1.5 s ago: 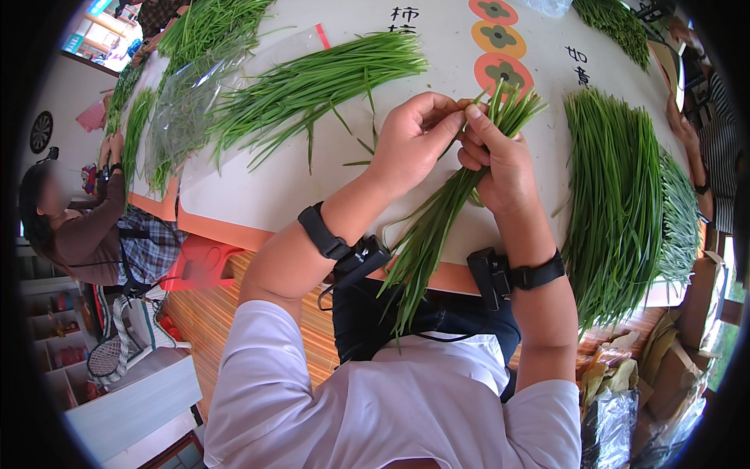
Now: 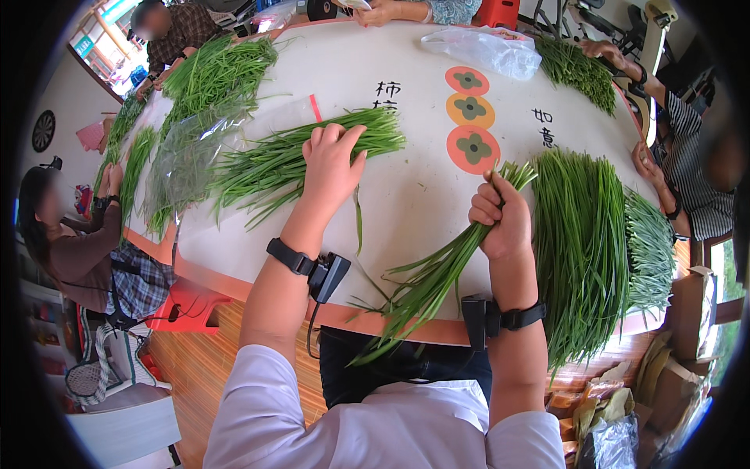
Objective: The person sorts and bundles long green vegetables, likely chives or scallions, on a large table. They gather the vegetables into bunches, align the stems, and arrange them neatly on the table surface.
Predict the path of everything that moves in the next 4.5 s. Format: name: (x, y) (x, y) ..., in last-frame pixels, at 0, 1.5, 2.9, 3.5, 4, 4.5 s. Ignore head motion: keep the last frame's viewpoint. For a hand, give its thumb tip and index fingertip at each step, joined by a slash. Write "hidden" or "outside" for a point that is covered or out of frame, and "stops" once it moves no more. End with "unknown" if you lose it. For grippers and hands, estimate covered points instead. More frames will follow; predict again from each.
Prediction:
bunch of green chives: (451, 258) (428, 258) (431, 261) (434, 254) (433, 263) (425, 263)
left hand: (363, 151)/(362, 135) (437, 206)/(445, 203) (406, 166)/(406, 161) (403, 176)/(405, 163) (373, 152)/(375, 142) (428, 196)/(434, 180)
right hand: (495, 174)/(489, 173) (455, 180)/(444, 185) (460, 180)/(455, 182) (482, 170)/(469, 179) (473, 177)/(464, 185) (440, 188)/(439, 193)

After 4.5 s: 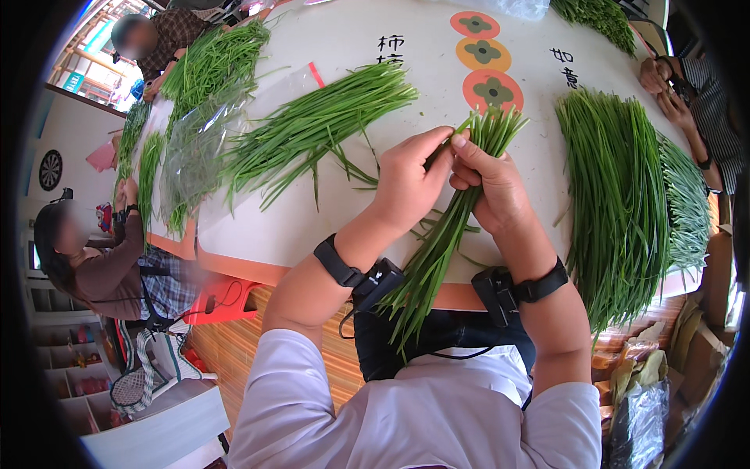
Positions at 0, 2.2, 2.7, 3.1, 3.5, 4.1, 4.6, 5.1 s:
bunch of green chives: (451, 223) (468, 222) (463, 223) (467, 212) (469, 195) (451, 240) (454, 241) (458, 224)
single chive stalk: hidden (398, 147) (421, 176) (427, 169) hidden hidden hidden hidden
left hand: (448, 148)/(452, 130) (416, 118)/(413, 109) (452, 148)/(452, 143) (456, 156)/(454, 155) (432, 129)/(441, 134) (410, 112)/(457, 114) (417, 123)/(464, 109) (485, 189)/(491, 156)
right hand: (459, 138)/(459, 144) (475, 128)/(470, 136) (468, 130)/(460, 135) (493, 119)/(484, 117) (526, 109)/(515, 111) (419, 176)/(422, 193) (424, 170)/(422, 189) (471, 125)/(470, 132)

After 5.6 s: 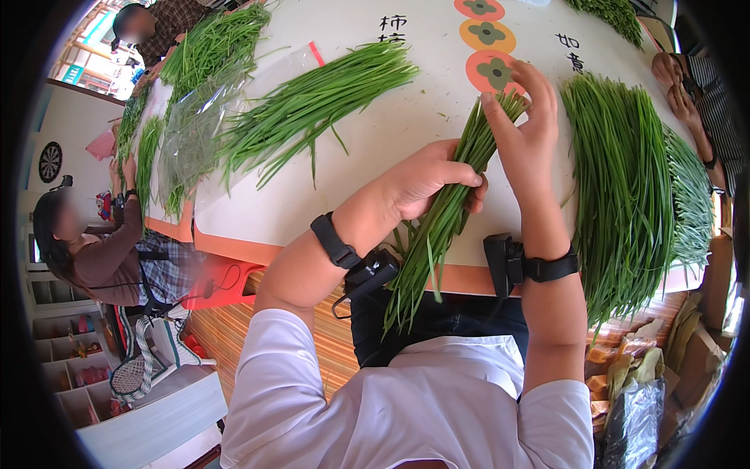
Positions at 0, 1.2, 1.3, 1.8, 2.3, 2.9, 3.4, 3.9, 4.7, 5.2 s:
bunch of green chives: (449, 205) (436, 224) (433, 231) (433, 208) (397, 141) (411, 200) (423, 193) (424, 213) (390, 184) (439, 216)
left hand: (479, 176)/(484, 170) (481, 176)/(484, 167) (480, 177)/(484, 168) (438, 115)/(440, 115) (307, 65)/(311, 68) (376, 78)/(390, 80) (390, 80)/(403, 93) (438, 110)/(444, 128) (375, 78)/(384, 91) (446, 118)/(453, 126)
right hand: (488, 98)/(522, 65) (487, 95)/(460, 98) (480, 102)/(451, 113) (447, 124)/(424, 128) (436, 195)/(421, 188) (524, 86)/(470, 86) (404, 197)/(388, 179) (509, 85)/(495, 105) (571, 340)/(504, 322) (445, 126)/(432, 118)

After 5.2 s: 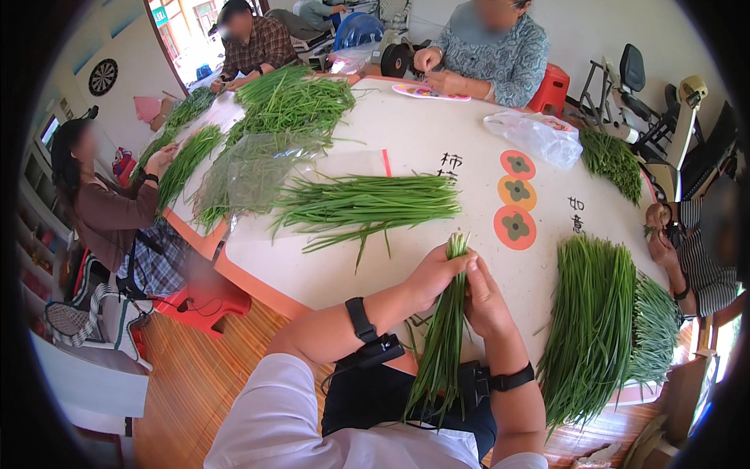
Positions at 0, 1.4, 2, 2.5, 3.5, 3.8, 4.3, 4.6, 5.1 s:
bunch of green chives: (445, 322) (452, 338) (464, 328) (463, 325) (457, 311) (470, 325) stops
left hand: (473, 253)/(475, 259) (464, 251)/(476, 261) (434, 220)/(435, 210) (435, 206)/(438, 201) (469, 279)/(471, 273) (434, 222)/(434, 217) (428, 214)/(429, 208) stops
right hand: (471, 259)/(460, 249) (447, 276)/(443, 282) (484, 251)/(488, 263) (478, 253)/(483, 266) (519, 245)/(507, 250) (506, 247)/(500, 259) (497, 248)/(492, 260) stops

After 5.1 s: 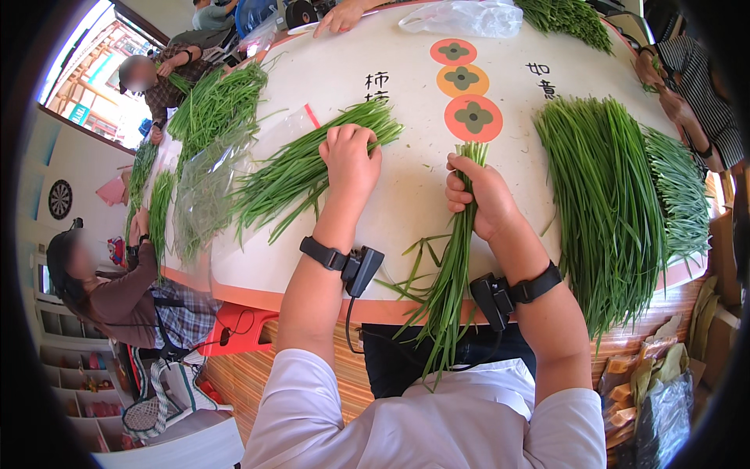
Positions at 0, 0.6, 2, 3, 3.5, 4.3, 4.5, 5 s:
bunch of green chives: (456, 252) (445, 247) (456, 246) (446, 245) (446, 240) (451, 248) stops
left hand: (375, 148)/(373, 139) (440, 189)/(444, 165) (374, 127)/(368, 121) (448, 184)/(453, 155) (415, 164)/(415, 154) (354, 139)/(351, 132) (342, 130)/(338, 126) (338, 126)/(333, 115)
right hand: (453, 158)/(454, 169) (449, 153)/(454, 167) (460, 152)/(458, 163) (458, 144)/(450, 158) (480, 142)/(471, 149) (459, 158)/(462, 163) stops

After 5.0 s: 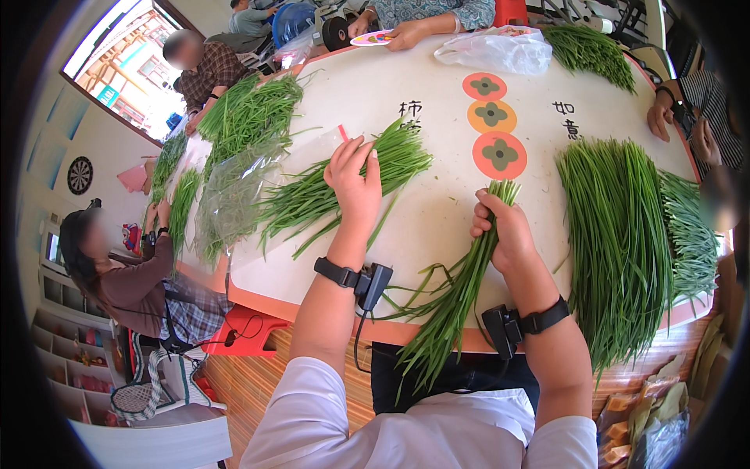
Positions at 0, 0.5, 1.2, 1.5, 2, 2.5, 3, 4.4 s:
single chive stalk: (357, 164) (379, 171) (434, 197) (439, 199) (446, 207) (457, 215) (451, 214) (456, 227)
left hand: (371, 151)/(367, 140) (394, 160)/(392, 145) (444, 192)/(445, 178) (447, 197)/(449, 184) (456, 205)/(459, 190) (467, 217)/(472, 198) (461, 213)/(466, 196) (474, 218)/(476, 211)
right hand: (482, 194)/(482, 199) (480, 191)/(481, 197) (464, 210)/(464, 188) (471, 193)/(463, 193) (487, 184)/(474, 192) (496, 181)/(486, 191) (496, 180)/(492, 184) (508, 184)/(492, 181)

